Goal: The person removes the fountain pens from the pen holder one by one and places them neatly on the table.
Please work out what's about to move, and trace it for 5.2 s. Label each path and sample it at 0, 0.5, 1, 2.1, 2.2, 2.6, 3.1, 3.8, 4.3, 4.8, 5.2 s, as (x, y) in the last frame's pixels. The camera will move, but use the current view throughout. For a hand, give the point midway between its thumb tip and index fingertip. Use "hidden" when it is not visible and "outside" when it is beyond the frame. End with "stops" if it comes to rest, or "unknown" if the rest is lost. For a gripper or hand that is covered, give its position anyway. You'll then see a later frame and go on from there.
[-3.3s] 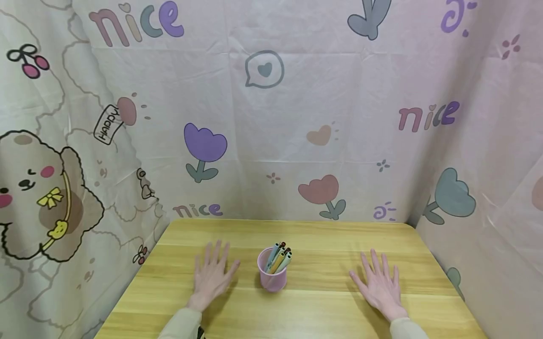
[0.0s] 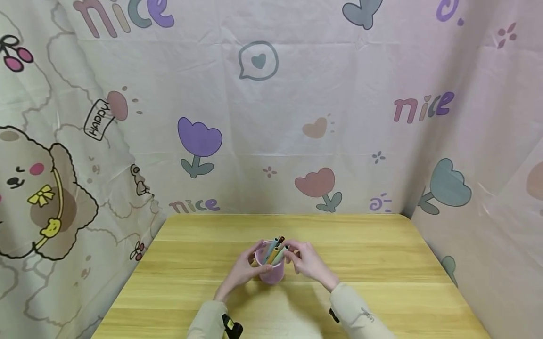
pale green fountain pen: (279, 257) (281, 255) (289, 249) (310, 242) (310, 242) (313, 244) (319, 256) (316, 274) (314, 275) stops
right hand: (276, 254) (283, 248) (297, 239) (320, 232) (319, 233) (319, 236) (320, 241) (310, 255) (308, 261) stops

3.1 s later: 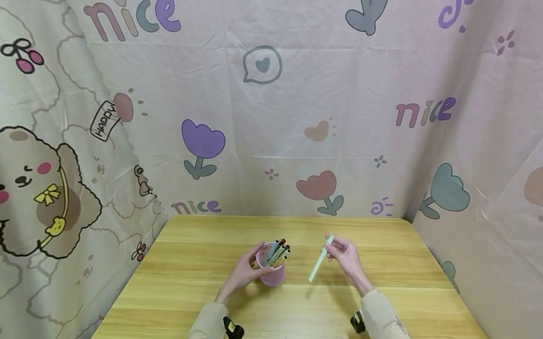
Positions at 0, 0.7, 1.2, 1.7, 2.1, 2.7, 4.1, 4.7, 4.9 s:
pale green fountain pen: (321, 258) (318, 277) (315, 280) (315, 282) (316, 282) (316, 282) (318, 297) stops
right hand: (322, 244) (312, 257) (309, 263) (309, 266) (309, 266) (309, 265) (309, 259) (293, 262) (290, 262)

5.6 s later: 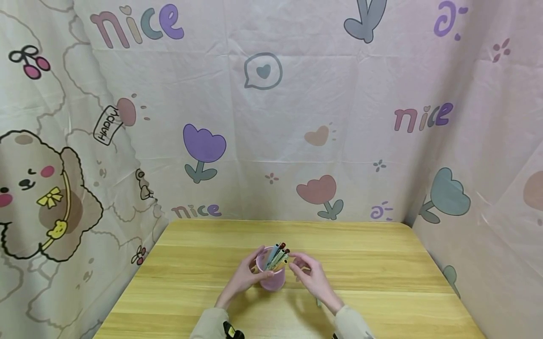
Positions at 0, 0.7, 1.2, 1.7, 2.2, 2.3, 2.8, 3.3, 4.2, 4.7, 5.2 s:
yellow fountain pen: (278, 266) (278, 266) (278, 266) (278, 266) (281, 264) (282, 263) (286, 260) (298, 256) (318, 253) (328, 264) (332, 270)
right hand: (284, 263) (279, 263) (276, 266) (277, 267) (283, 263) (284, 262) (294, 258) (309, 254) (330, 248) (332, 247) (333, 252)

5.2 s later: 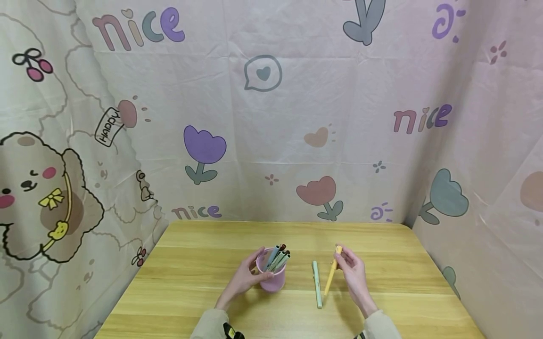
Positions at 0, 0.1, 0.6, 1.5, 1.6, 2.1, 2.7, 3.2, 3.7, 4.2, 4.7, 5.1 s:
yellow fountain pen: (332, 271) (333, 272) (331, 277) (328, 283) stops
right hand: (333, 253) (333, 254) (331, 259) (323, 266) (322, 267) (321, 269) stops

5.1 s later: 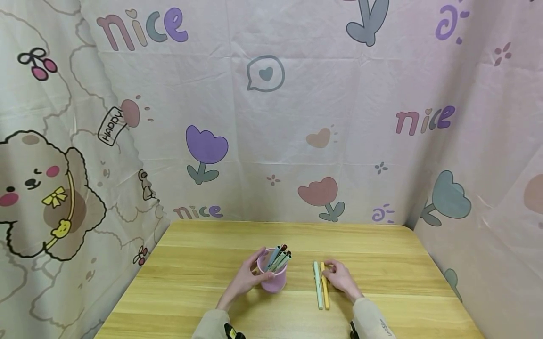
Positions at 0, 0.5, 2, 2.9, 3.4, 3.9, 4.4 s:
right hand: (320, 271) (321, 271) (284, 261) (283, 264) (281, 266) (282, 264) (286, 260)

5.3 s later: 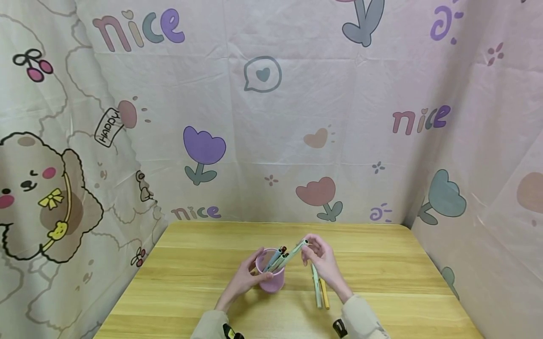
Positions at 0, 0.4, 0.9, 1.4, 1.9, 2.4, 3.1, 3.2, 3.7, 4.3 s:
pale green fountain pen: (290, 256) (305, 251) (318, 256) (326, 260) (332, 264) (333, 271) (333, 281) stops
right hand: (297, 247) (309, 238) (319, 241) (322, 250) (325, 253) (326, 260) (326, 269) (325, 269) (324, 273) (323, 275)

